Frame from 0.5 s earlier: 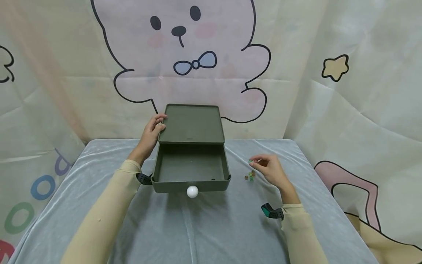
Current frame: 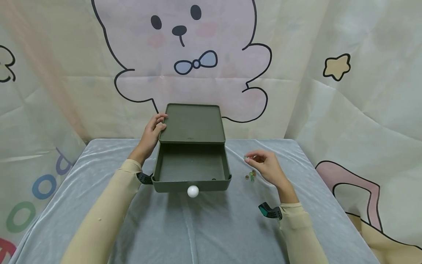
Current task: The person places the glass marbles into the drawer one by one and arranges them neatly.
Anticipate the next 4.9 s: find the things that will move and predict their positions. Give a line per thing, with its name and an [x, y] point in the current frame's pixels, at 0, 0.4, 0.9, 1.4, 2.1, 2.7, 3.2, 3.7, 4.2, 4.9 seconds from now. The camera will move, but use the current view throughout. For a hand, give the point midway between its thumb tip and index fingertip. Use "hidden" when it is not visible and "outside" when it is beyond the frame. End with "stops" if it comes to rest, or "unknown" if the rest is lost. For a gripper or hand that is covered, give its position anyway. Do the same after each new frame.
teal glass marble: [246, 158] [243, 156] [240, 155] [237, 155] [227, 158] [221, 159] [218, 160] [217, 160] [216, 177] [216, 177]
right hand: [249, 160] [246, 159] [244, 157] [241, 157] [230, 161] [224, 162] [221, 163] [220, 164] [220, 163] [231, 158]

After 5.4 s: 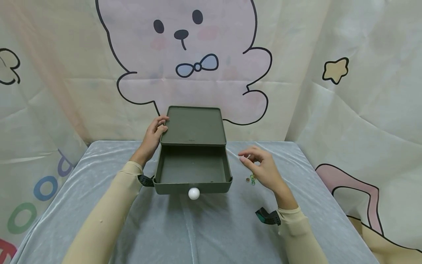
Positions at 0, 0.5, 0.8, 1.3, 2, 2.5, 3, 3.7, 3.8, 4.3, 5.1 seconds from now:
reddish-brown glass marble: [247, 179] [247, 179] [247, 179] [247, 179] [247, 179] [247, 179] [248, 178] [249, 176] [249, 173] [249, 160] [244, 153]
right hand: [243, 159] [250, 161] [251, 162] [256, 162] [255, 176] [251, 179] [251, 181] [251, 177] [251, 175] [251, 162] [246, 155]

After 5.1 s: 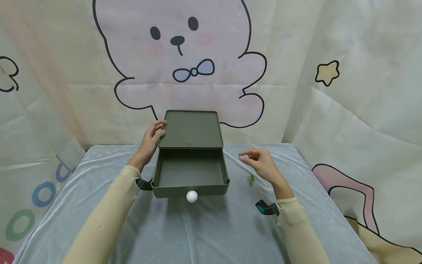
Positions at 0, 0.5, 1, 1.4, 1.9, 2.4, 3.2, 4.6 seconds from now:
reddish-brown glass marble: [240, 156] [236, 155] [232, 154] [227, 156] [221, 160] [218, 163] [213, 183] [213, 183]
right hand: [243, 158] [240, 157] [235, 157] [230, 159] [225, 163] [221, 166] [221, 166] [252, 163]

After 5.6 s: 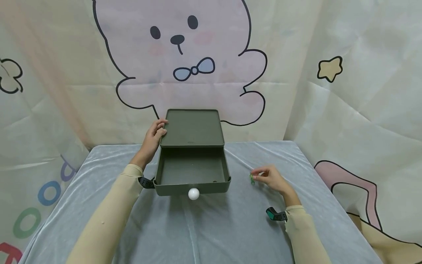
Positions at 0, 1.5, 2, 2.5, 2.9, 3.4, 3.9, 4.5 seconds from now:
pale blue-green glass marble: [253, 183] [253, 183] [254, 183] [254, 178] [255, 169] [253, 158] [247, 152] [239, 151]
right hand: [256, 177] [257, 185] [257, 185] [258, 179] [258, 171] [256, 161] [250, 155] [243, 153]

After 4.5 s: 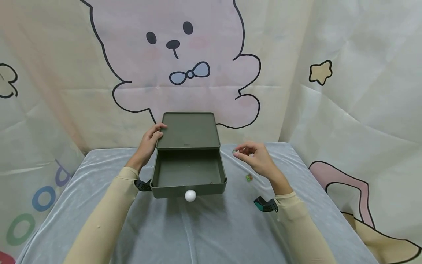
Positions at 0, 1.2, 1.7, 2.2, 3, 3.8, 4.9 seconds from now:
pale blue-green glass marble: [234, 152] [214, 161] [213, 162] [213, 163] [208, 182] hidden hidden
right hand: [238, 154] [217, 164] [216, 165] [217, 165] [237, 157] [247, 161] [252, 174]

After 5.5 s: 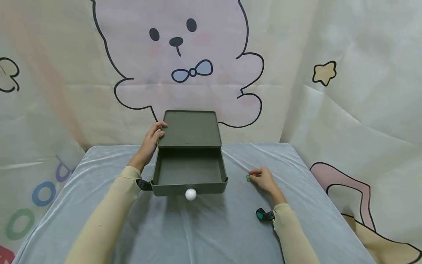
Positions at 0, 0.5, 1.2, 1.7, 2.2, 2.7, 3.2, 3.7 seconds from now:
yellow glass marble: [250, 175] [251, 174] [251, 171] [252, 163] [250, 156] [243, 155] [236, 156] [231, 156]
right hand: [253, 176] [254, 177] [254, 172] [255, 164] [253, 157] [247, 156] [240, 158] [235, 158]

